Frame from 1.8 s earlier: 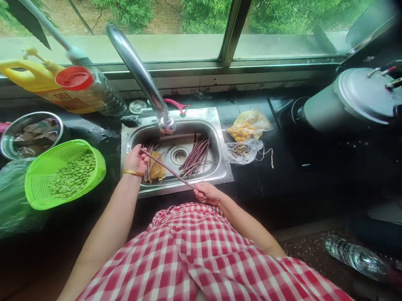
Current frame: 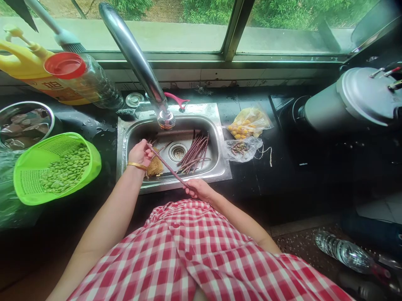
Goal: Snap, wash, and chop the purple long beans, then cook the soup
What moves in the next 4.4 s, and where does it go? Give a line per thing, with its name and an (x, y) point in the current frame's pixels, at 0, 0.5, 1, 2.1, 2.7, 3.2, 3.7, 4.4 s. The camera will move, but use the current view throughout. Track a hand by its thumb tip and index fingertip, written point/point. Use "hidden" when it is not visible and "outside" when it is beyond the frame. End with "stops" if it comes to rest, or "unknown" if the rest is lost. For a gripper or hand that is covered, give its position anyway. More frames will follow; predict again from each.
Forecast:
purple long bean: (169, 167) (168, 166) (168, 164) (177, 149) (167, 161) (162, 151) hidden hidden
left hand: (147, 138)/(146, 143) (146, 140)/(145, 144) (145, 136)/(147, 137) (190, 171)/(194, 170) (191, 159)/(194, 160) (159, 131)/(161, 134) (177, 138)/(178, 137) (195, 142)/(197, 142)
right hand: (187, 183)/(184, 188) (189, 188)/(185, 187) (189, 179)/(186, 184) (193, 172)/(194, 178) (192, 156)/(194, 162) (207, 148)/(204, 152) (230, 145)/(228, 147) (209, 144)/(205, 147)

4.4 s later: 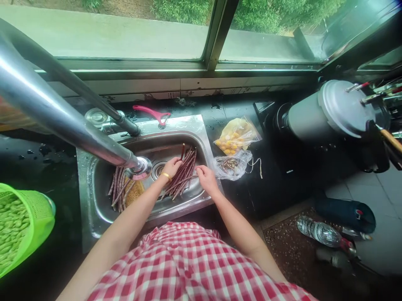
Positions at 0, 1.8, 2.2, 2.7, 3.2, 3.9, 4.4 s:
purple long bean: (182, 156) (155, 189) (168, 197) (155, 197) hidden hidden hidden
purple long bean: hidden hidden hidden hidden hidden (173, 175) (175, 194)
left hand: (182, 162)/(184, 161) (117, 162)/(121, 162) (182, 203)/(185, 198) (175, 191)/(177, 189) (151, 155)/(151, 158) (183, 181)/(185, 180) (187, 197)/(190, 194)
right hand: (198, 168)/(194, 171) (179, 213)/(180, 218) (184, 204)/(186, 208) (175, 193)/(176, 194) (191, 186)/(190, 190) (200, 176)/(200, 188) (200, 197)/(202, 204)

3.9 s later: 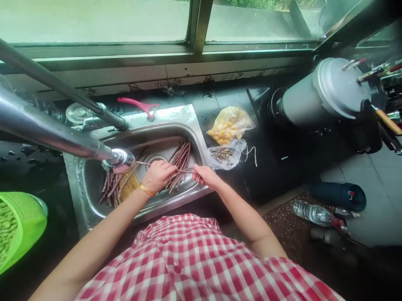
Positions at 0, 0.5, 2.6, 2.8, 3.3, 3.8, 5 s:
purple long bean: (165, 168) (166, 187) hidden hidden hidden hidden hidden
purple long bean: hidden hidden hidden hidden (166, 171) (157, 192) (144, 184)
left hand: (176, 174)/(178, 172) (179, 189)/(182, 186) (167, 156)/(166, 155) (176, 153)/(175, 153) (173, 177)/(174, 172) (182, 182)/(180, 180) (121, 161)/(120, 159)
right hand: (192, 167)/(193, 179) (192, 188)/(194, 195) (186, 171)/(187, 178) (190, 167)/(190, 174) (186, 174)/(188, 183) (182, 179)/(181, 187) (164, 200)/(167, 207)

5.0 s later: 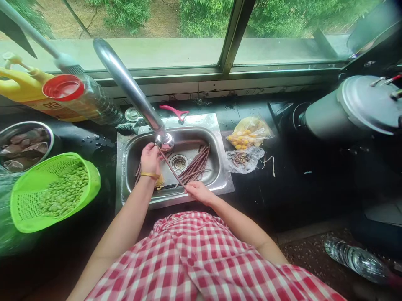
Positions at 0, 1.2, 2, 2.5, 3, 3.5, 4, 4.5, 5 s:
purple long bean: hidden hidden (191, 165) (177, 180) (182, 177) (171, 170) (168, 170) (174, 185) (168, 177)
left hand: (159, 147)/(158, 146) (184, 157)/(185, 158) (192, 168)/(193, 167) (201, 180)/(201, 179) (196, 171)/(196, 171) (149, 140)/(148, 141) (140, 148)/(140, 147) (192, 185)/(193, 186) (165, 159)/(168, 159)
right hand: (184, 186)/(186, 193) (210, 163)/(209, 170) (230, 158)/(226, 158) (200, 176)/(203, 183) (198, 168)/(197, 175) (190, 183)/(187, 187) (187, 189)/(188, 194) (191, 183)/(193, 189) (178, 170)/(177, 175)

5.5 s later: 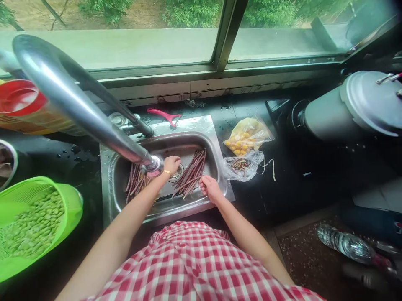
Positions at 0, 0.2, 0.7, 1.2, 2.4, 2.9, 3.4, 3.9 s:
purple long bean: hidden hidden (169, 179) (167, 202) (180, 195) (165, 197) hidden hidden
left hand: (186, 160)/(186, 159) (196, 157)/(196, 157) (191, 189)/(196, 185) (196, 202)/(196, 200) (174, 192)/(176, 186) (184, 192)/(185, 189) unknown
right hand: (200, 178)/(201, 183) (203, 175)/(203, 180) (201, 183)/(203, 193) (195, 201)/(198, 204) (189, 205)/(191, 211) (186, 194)/(185, 200) (207, 179)/(206, 183) (210, 173)/(208, 179)

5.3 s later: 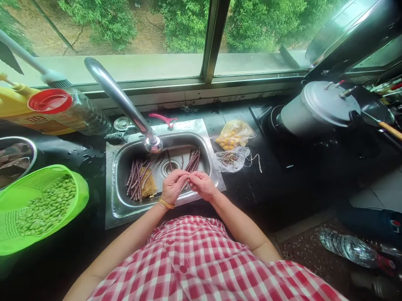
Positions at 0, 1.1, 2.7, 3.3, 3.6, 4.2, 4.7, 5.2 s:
purple long bean: hidden hidden hidden (176, 165) (172, 175) (165, 177) (175, 174) (169, 170)
right hand: (191, 177)/(190, 182) (180, 192)/(182, 198) (197, 170)/(197, 175) (198, 163)/(198, 174) (194, 179)/(198, 185) (191, 185)/(194, 191) (195, 182)/(195, 185) (180, 188)/(179, 194)

